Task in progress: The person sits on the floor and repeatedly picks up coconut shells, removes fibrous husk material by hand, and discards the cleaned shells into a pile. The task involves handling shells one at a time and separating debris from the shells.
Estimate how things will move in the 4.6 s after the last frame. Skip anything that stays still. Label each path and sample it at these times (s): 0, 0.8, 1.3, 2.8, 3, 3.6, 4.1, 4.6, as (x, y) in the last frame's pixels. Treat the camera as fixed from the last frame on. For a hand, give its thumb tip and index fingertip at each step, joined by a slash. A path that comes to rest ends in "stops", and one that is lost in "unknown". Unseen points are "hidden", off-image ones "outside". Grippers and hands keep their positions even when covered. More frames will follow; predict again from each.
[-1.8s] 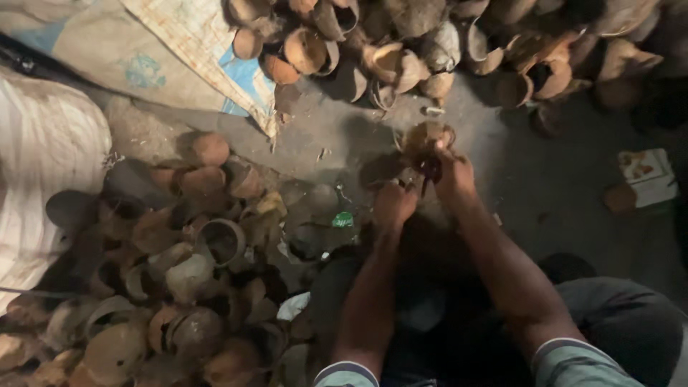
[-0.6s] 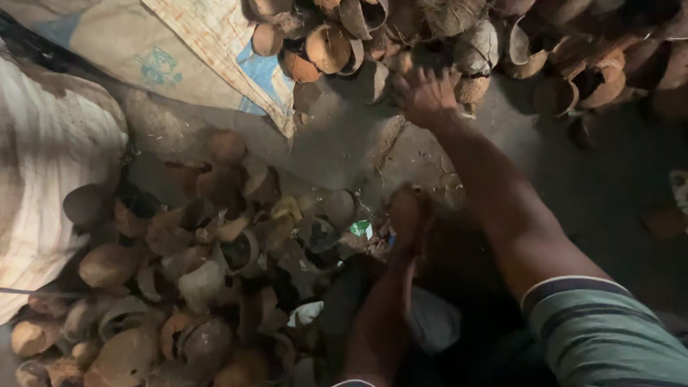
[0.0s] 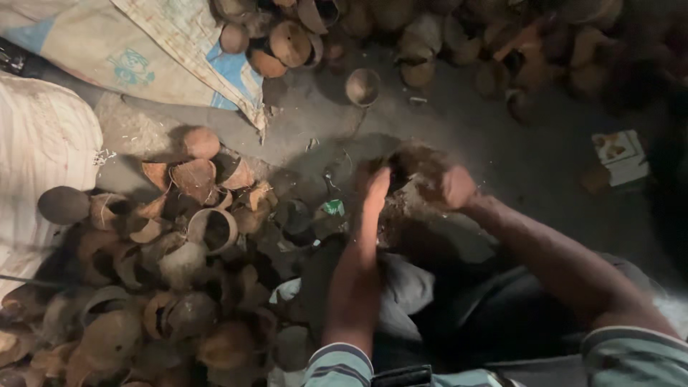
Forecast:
rough coconut shell half: (406, 170) (337, 162) hidden hidden hidden hidden hidden hidden
tan coconut shell bowl: (430, 177) (448, 156) (381, 168) (261, 289) stops
orange husk piece: hidden hidden hidden (454, 147) (438, 153) (438, 153) (438, 153) (299, 214)
dark coconut shell cup: hidden hidden hidden (415, 180) (409, 180) (303, 167) hidden hidden
tan coconut shell half: hidden hidden hidden hidden (430, 184) (451, 170) (359, 199) hidden
left hand: (390, 163)/(382, 162) (316, 175)/(319, 158) (354, 167)/(359, 165) (408, 186)/(393, 171) (397, 176)/(389, 169) (299, 178)/(305, 171) (386, 178)/(380, 176) (426, 212)/(420, 213)
right hand: (421, 186)/(412, 165) (459, 154)/(455, 144) (415, 167)/(410, 148) (430, 163)/(433, 151) (439, 168)/(444, 154) (466, 160)/(458, 152) (410, 164)/(404, 151) (399, 160)/(395, 141)

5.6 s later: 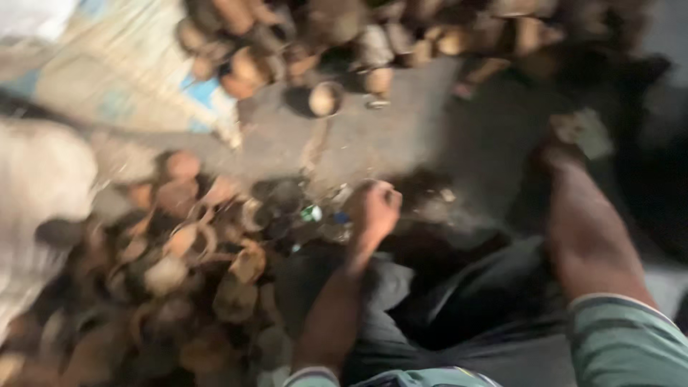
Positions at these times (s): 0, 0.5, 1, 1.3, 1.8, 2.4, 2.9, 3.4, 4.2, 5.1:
left hand: (391, 187)/(385, 184) (400, 188)/(397, 183) (405, 187)/(406, 179) (397, 181)/(400, 170) (394, 179)/(388, 170) (419, 188)/(412, 177) (409, 186)/(405, 180) (433, 168)/(433, 163) (421, 162)/(416, 161) (379, 153)/(377, 156)
right hand: (473, 130)/(477, 116) (349, 129)/(342, 104) (289, 160)/(275, 148) (399, 161)/(392, 141) (472, 205)/(449, 192) (524, 87)/(522, 80) (528, 69)/(533, 66) (445, 162)/(439, 162) (449, 156)/(444, 161) (662, 241)/(664, 236)

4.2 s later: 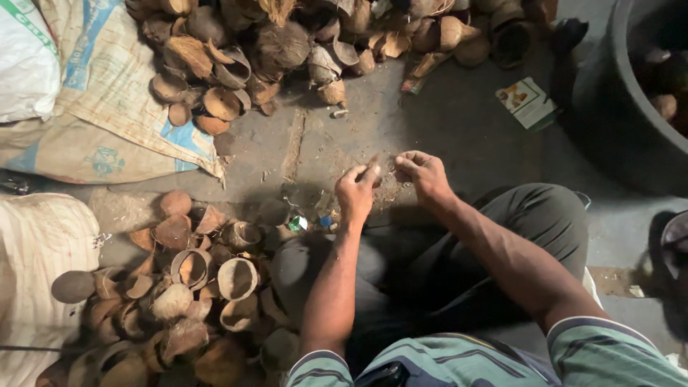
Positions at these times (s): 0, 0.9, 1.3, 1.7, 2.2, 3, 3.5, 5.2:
left hand: (375, 169)/(372, 169) (339, 168)/(339, 172) (341, 169)/(340, 173) (346, 170)/(344, 173) (366, 169)/(359, 171) (302, 162)/(300, 161) (331, 167)/(312, 158) (311, 170)/(299, 174)
right hand: (399, 158)/(396, 163) (609, 192)/(610, 187) (637, 232)/(643, 218) (635, 224)/(653, 214) (500, 116)/(501, 107) (401, 133)/(417, 115) (449, 57)/(454, 43) (287, 37)/outside

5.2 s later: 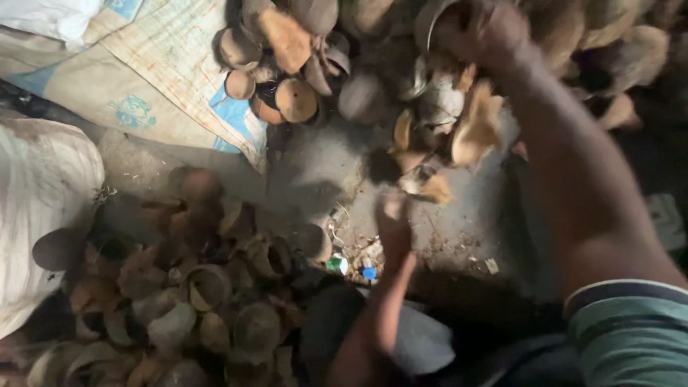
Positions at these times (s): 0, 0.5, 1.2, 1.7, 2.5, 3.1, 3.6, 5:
white-lined coconut shell half: hidden hidden (518, 164) (529, 168) (446, 158) (331, 210) (235, 253) (235, 253)
left hand: (406, 200)/(385, 193) (403, 169)/(382, 171) (424, 169)/(412, 164) (513, 226)/(507, 194) (431, 145)/(450, 151) (428, 307)/(398, 274) (470, 225)/(459, 203) (463, 220)/(454, 202)
right hand: (442, 29)/outside (527, 140)/(534, 117) (509, 184)/(527, 133) (554, 245)/(585, 208) (522, 241)/(530, 207) outside outside (551, 226)/(566, 208)

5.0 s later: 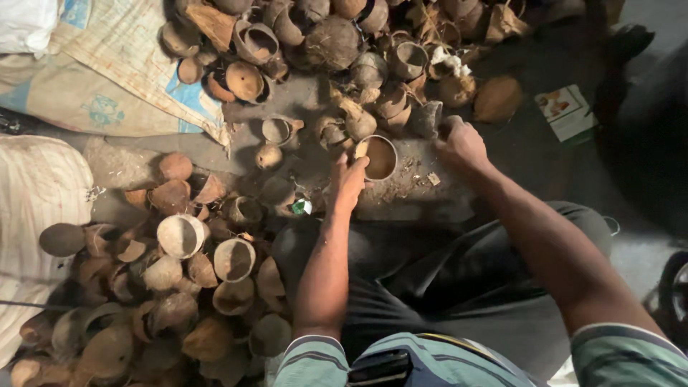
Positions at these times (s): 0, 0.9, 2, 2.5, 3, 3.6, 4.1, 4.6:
grey coconut shell half: (376, 157) (378, 144) (168, 204) (70, 263) hidden hidden hidden hidden
hairy coconut shell half: hidden hidden (327, 136) (371, 115) (372, 132) (384, 135) (191, 258) hidden
cream-lined coconut shell: hidden hidden hidden (364, 151) (364, 151) (364, 151) (376, 147) (276, 188)
left hand: (366, 159)/(359, 148) (342, 146)/(344, 145) (170, 220)/(175, 188) (317, 143)/(310, 142) (334, 159)/(326, 154) (331, 151)/(317, 131) (340, 169)/(336, 166) (340, 182)/(340, 182)
right hand: (434, 145)/(443, 127) (396, 177)/(387, 159) (326, 153)/(337, 117) (374, 111)/(378, 101) (388, 127)/(372, 121) (376, 148)/(373, 143) (377, 133)/(384, 124) (314, 174)/(316, 158)

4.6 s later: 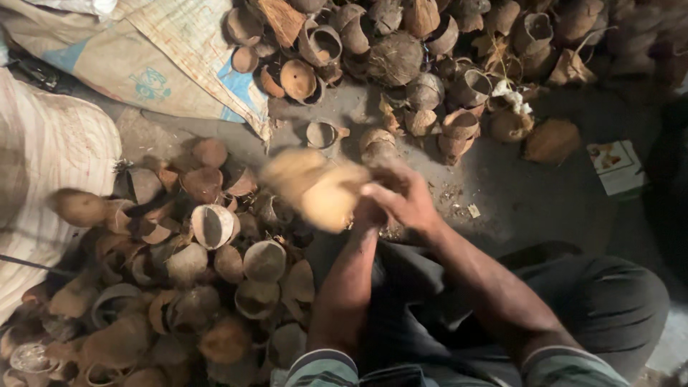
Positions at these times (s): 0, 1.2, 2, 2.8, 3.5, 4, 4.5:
round brown coconut shell: hidden hidden (469, 125) (421, 173) (197, 255) (165, 214) hidden
grey-brown hairy coconut shell: hidden hidden hidden hidden (437, 91) (465, 139) (342, 180)
left hand: (385, 199)/(384, 198) (395, 190)/(393, 182) (402, 185)/(394, 179) (380, 158)/(369, 147) (344, 161)/(350, 160) (373, 154)/(374, 157) (400, 181)/(389, 171)
right hand: (375, 192)/(377, 174) (389, 189)/(389, 159) (487, 130)/(511, 117) (409, 194)/(440, 154) (408, 123)/(424, 86) (451, 151)/(457, 142) (408, 180)/(413, 158)

